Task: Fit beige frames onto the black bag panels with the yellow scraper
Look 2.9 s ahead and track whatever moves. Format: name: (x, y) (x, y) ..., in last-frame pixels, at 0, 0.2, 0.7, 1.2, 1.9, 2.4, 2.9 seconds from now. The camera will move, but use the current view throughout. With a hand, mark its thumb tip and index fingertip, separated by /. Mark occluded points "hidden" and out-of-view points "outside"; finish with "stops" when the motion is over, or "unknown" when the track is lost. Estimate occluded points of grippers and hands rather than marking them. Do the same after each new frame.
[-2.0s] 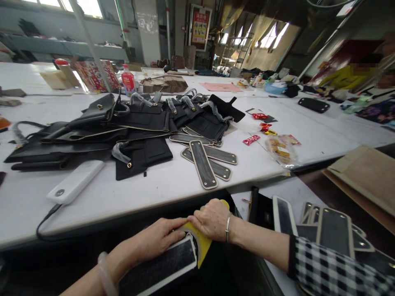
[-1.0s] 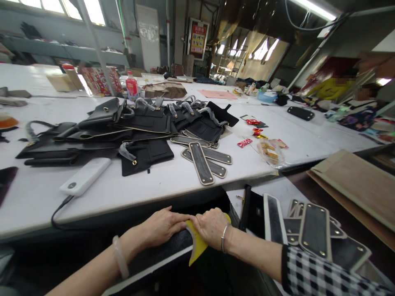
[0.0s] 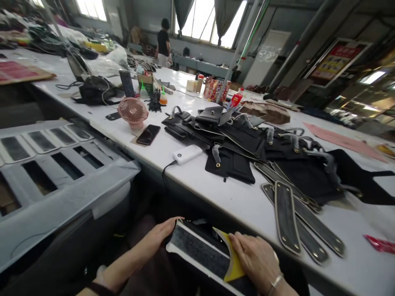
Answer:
yellow scraper: (233, 259) (210, 242) (184, 217) (186, 216) (192, 222) (196, 210) (200, 200)
black bag with beige-framed base: (201, 251) (193, 250) (198, 248) (196, 246) (182, 237) (183, 237) (185, 237)
left hand: (176, 221)/(185, 219) (176, 220)/(187, 223) (173, 218)/(176, 209) (172, 221)/(172, 206) (178, 224)/(184, 212) unknown
right hand: (231, 236)/(234, 249) (209, 221)/(213, 232) (176, 204)/(185, 207) (172, 210)/(182, 207) (176, 213)/(185, 214) unknown

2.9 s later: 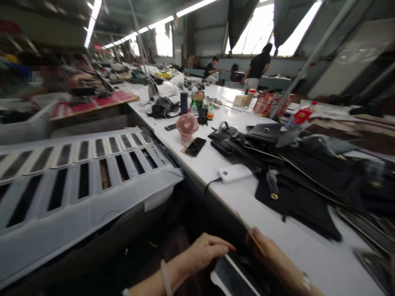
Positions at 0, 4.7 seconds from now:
yellow scraper: (253, 238) outside
black bag with beige-framed base: (233, 280) outside
left hand: (229, 253)/(236, 254) (215, 255)/(225, 244)
right hand: (248, 231)/(240, 245) outside

